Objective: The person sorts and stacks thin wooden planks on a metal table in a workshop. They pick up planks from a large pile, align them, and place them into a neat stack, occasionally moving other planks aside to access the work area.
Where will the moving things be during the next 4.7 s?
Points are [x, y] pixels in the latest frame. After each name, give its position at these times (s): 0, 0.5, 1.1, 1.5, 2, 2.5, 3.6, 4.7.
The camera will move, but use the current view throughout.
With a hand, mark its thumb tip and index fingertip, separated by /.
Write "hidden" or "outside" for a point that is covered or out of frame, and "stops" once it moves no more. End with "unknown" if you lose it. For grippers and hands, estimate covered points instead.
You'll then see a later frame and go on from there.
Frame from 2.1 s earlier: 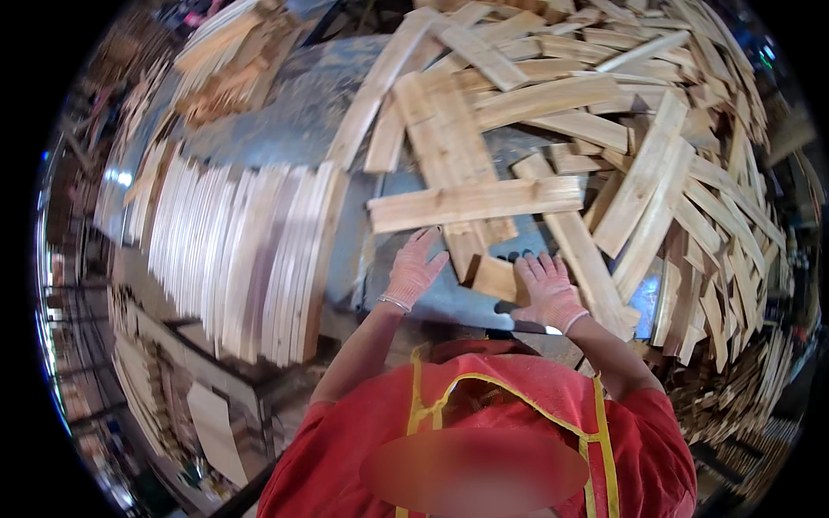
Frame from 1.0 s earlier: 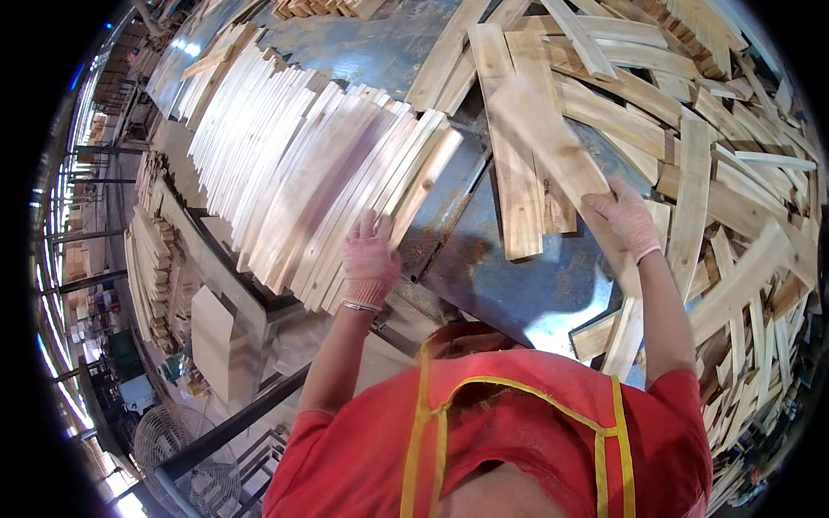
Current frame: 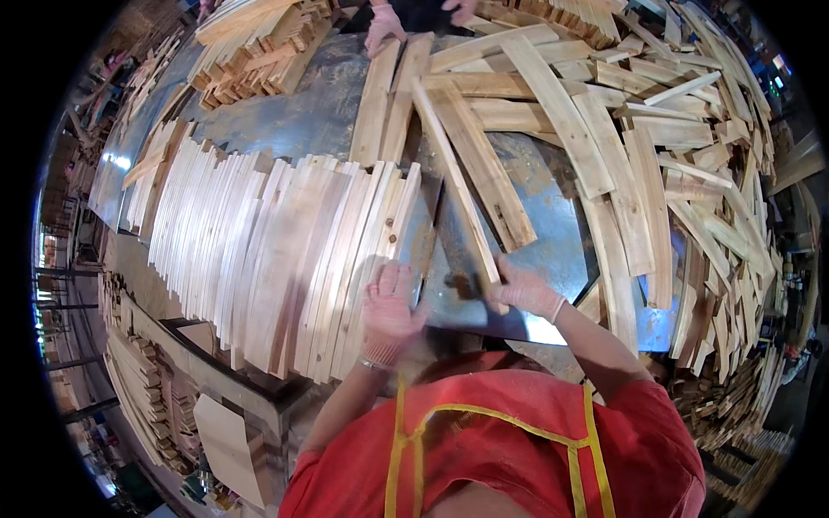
long wooden plank: [459, 188] [425, 223] [415, 237] [408, 253] [429, 260] hidden hidden hidden
wide wooden plank: [483, 162] [483, 162] [481, 179] [571, 257] [662, 294] [751, 303] [786, 404] hidden
thin wooden plank: hidden hidden hidden hidden hidden [604, 295] [593, 266] [547, 311]
left hand: [422, 300]/[401, 263] [448, 297]/[424, 255] [407, 324]/[398, 295] [414, 315]/[396, 284] [543, 300]/[554, 261] [578, 211]/[573, 214] [586, 197]/[584, 204] [526, 386]/[511, 369]
right hand: [495, 284]/[496, 250] [542, 199]/[527, 189] [447, 250]/[461, 202] [542, 271]/[514, 256] [620, 315]/[636, 268] [672, 357]/[688, 340] [768, 425]/[770, 425] [568, 318]/[544, 303]

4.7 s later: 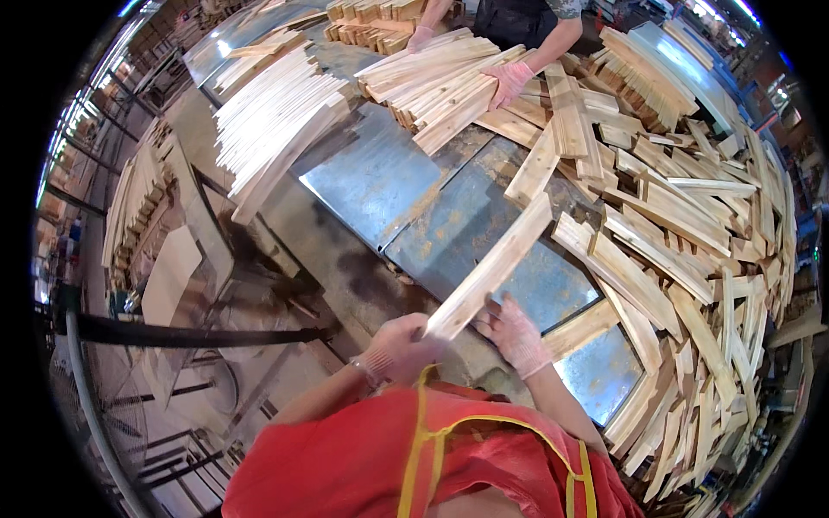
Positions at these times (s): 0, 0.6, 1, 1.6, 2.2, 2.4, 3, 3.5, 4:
thin wooden plank: [490, 269] [394, 195] [280, 141] [309, 128] [303, 135] stops
thin wooden plank: hidden hidden [395, 198] [346, 159] [315, 137] [309, 143] stops
pair of long wooden planks: [570, 117] [570, 117] [570, 117] [570, 117] [570, 117] [571, 125] [485, 121] [449, 102] [493, 117]
left hand: [442, 347]/[437, 329] [352, 273]/[350, 267] [318, 194]/[301, 171] [323, 140]/[332, 124] [337, 150]/[342, 127] [392, 172]/[403, 149] [440, 160]/[444, 169] [385, 170]/[397, 175] [448, 148]/[454, 154]
right hand: [510, 305]/[497, 291] [441, 241]/[446, 235] [401, 189]/[401, 196] [330, 168]/[337, 182] [504, 125]/[525, 129] [526, 147]/[561, 136] [448, 159]/[449, 165] [383, 165]/[390, 165] [433, 171]/[439, 165]

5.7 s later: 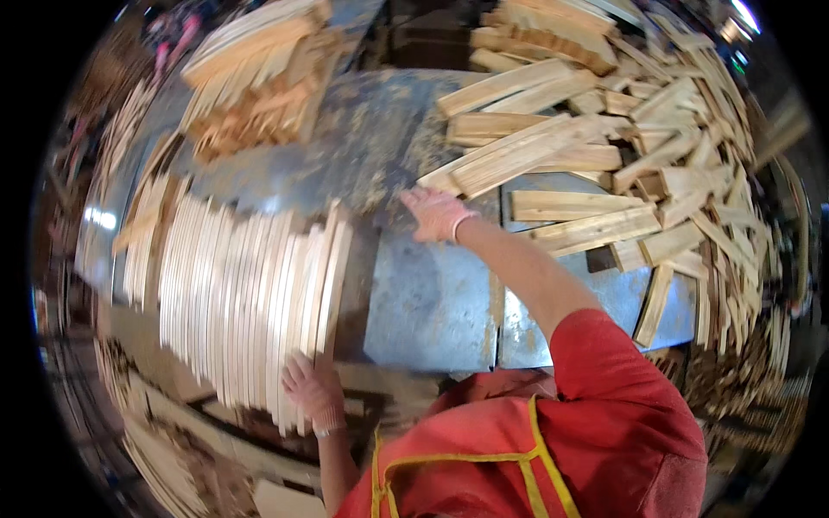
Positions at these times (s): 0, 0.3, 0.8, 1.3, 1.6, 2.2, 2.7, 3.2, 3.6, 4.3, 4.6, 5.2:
pale wooden plank: [492, 155] [539, 156] [515, 189] [408, 293] [335, 301] [371, 275] hidden hidden hidden hidden hidden hidden
tan wooden plank: [528, 155] [528, 155] [487, 211] [421, 272] [341, 292] [341, 300] [341, 300] [341, 300] [341, 300] hidden hidden hidden
pair of knotty wooden planks: [583, 232] [583, 232] [579, 248] [566, 241] [566, 241] [566, 241] [533, 222] [461, 281] [469, 314] [442, 271] stops
pair of pale wooden planks: hidden hidden [681, 256] [681, 256] [681, 256] [660, 254] [653, 303] [526, 295] [509, 300] [418, 268] [482, 272] [482, 272]
light wooden plank: hidden hidden hidden hidden hidden hidden [657, 259] [657, 259] [657, 259] [662, 262] [625, 273] [559, 281]
pale wooden plank: hidden hidden hidden hidden hidden hidden hidden [686, 201] [686, 201] [686, 201] [686, 201] [676, 239]
left hand: [331, 367]/[303, 352] [408, 328]/[381, 286] [474, 298]/[468, 272] [416, 388]/[402, 371] [349, 373]/[318, 344] [516, 284]/[519, 238] [474, 321]/[472, 280] [457, 375]/[448, 336] [444, 395]/[437, 360] [397, 356]/[372, 319] [525, 331]/[522, 286] [506, 356]/[498, 328]
right hand: [412, 244]/[399, 210] [469, 204]/[452, 181] [538, 250]/[528, 245] [426, 313]/[434, 296] [358, 346]/[354, 321] [663, 253]/[655, 257] [617, 302]/[613, 293] [485, 316]/[497, 296] [485, 333]/[491, 332] [589, 259]/[589, 239] [616, 268]/[618, 253] [652, 264]/[642, 256]

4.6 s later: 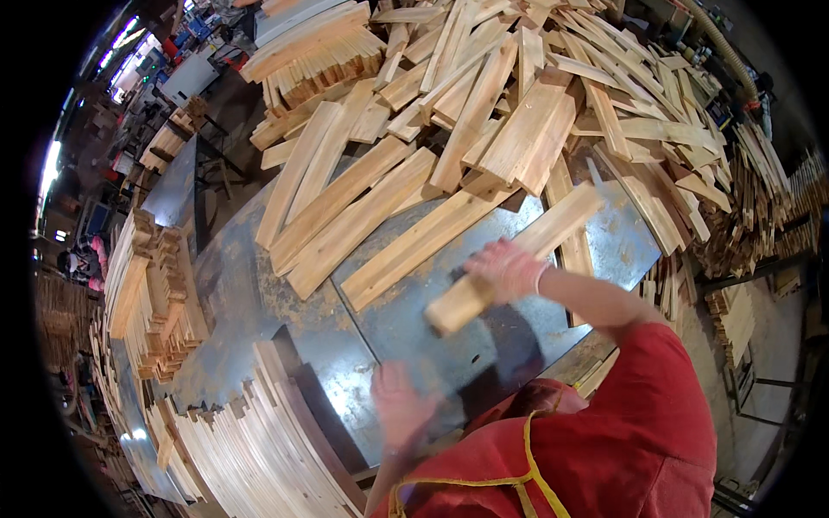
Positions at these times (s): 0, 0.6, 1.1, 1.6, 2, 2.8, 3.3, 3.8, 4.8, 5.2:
light wooden plank: [518, 256] [430, 338] [322, 429] [293, 418] [293, 418] hidden hidden hidden hidden hidden
pale wooden plank: [521, 129] [535, 196] [343, 408] [314, 408] [316, 415] hidden hidden hidden hidden hidden
knotty wooden plank: [421, 242] [421, 242] [421, 242] [418, 239] [394, 361] [316, 436] hidden hidden hidden hidden
wide wooden plank: [360, 220] [360, 220] [360, 220] [360, 220] [361, 220] [346, 402] hidden hidden hidden hidden
large bundle of pale planks: hidden hidden hidden hidden hidden hidden [334, 428] [335, 419] [335, 409] [341, 409]
left hand: [434, 395]/[400, 364] [429, 426]/[413, 403] [368, 463]/[350, 455] [368, 460]/[336, 448] [411, 412]/[375, 387] [347, 468]/[328, 464] [368, 511]/[376, 500] [314, 435]/[317, 436] [319, 457]/[302, 444] [334, 472]/[327, 460]
right hand: [498, 267]/[492, 247] [525, 244]/[512, 239] [401, 467]/[396, 442] [400, 266]/[377, 242] [373, 247]/[344, 220] [356, 427]/[365, 403] [347, 417]/[357, 394] [323, 401]/[341, 374] [382, 382]/[358, 355] [399, 395]/[389, 372]

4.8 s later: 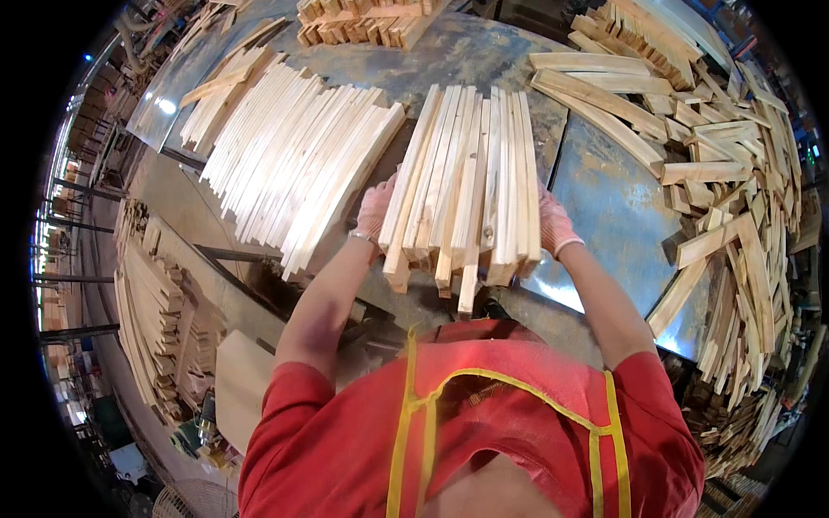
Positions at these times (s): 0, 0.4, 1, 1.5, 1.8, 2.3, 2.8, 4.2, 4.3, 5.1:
large bundle of pale planks: [464, 188] [463, 194] [462, 186] [465, 191] [463, 183] [466, 40] [462, 34] stops
pale wooden slat: hidden hidden [481, 173] [331, 158] [323, 154] stops
small bunch of tan planks: [602, 97] [602, 97] [602, 97] [602, 97] [602, 97] [602, 97] [597, 109] [455, 189] [455, 194] [397, 197]
left hand: [406, 200]/[405, 177] [386, 228]/[391, 214] [484, 233]/[465, 211] [331, 178]/[314, 161] [429, 238]/[407, 239] [434, 60]/[423, 53] [498, 103]/[494, 78] [447, 230]/[423, 201] [456, 225]/[424, 199] [386, 220]/[386, 209]
right hand: [521, 212]/[528, 180] [527, 232]/[528, 214] [492, 90]/[489, 76] [513, 248]/[519, 243] [486, 249]/[496, 230] [480, 47]/[487, 52] [556, 96]/[571, 101] [469, 200]/[470, 200] [476, 203]/[491, 193] [404, 193]/[419, 188]

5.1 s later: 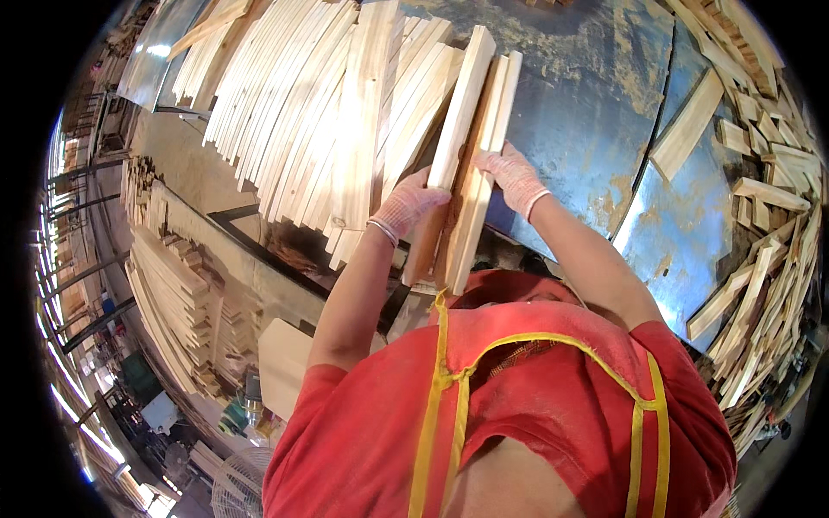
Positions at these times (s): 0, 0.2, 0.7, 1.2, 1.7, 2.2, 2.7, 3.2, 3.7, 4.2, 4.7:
small bunch of tan planks: [464, 162] [472, 166] [450, 113] [448, 130] [448, 130] [448, 130] [448, 130] hidden hidden hidden hidden
tan wooden plank: [686, 124] [686, 124] [686, 124] [704, 132] [615, 130] [583, 154] [467, 149] [451, 154] hidden hidden hidden
yellowish grained plank: hidden hidden hidden [760, 303] [753, 291] [717, 222] [662, 198] [555, 130] [402, 98] [535, 131] [535, 131]
tan wooden plank: hidden hidden hidden hidden hidden hidden hidden hidden [801, 217] [801, 217] [770, 195]
left hand: [454, 195]/[449, 174] [452, 193]/[441, 174] [426, 181]/[402, 152] [501, 194]/[499, 146] [593, 201]/[587, 151] [568, 196]/[562, 176] [483, 207]/[460, 176] [481, 206]/[464, 197] [364, 161]/[336, 129] [637, 239]/[644, 203] [639, 240]/[633, 204]
right hand: [473, 159]/[486, 146] [496, 162]/[492, 157] [443, 162]/[456, 147] [654, 156]/[678, 149] [733, 301]/[750, 297] [710, 192]/[700, 181] [659, 161]/[657, 150] [636, 211]/[634, 196] [687, 250]/[694, 243] [778, 217]/[781, 234] [707, 213]/[721, 207]

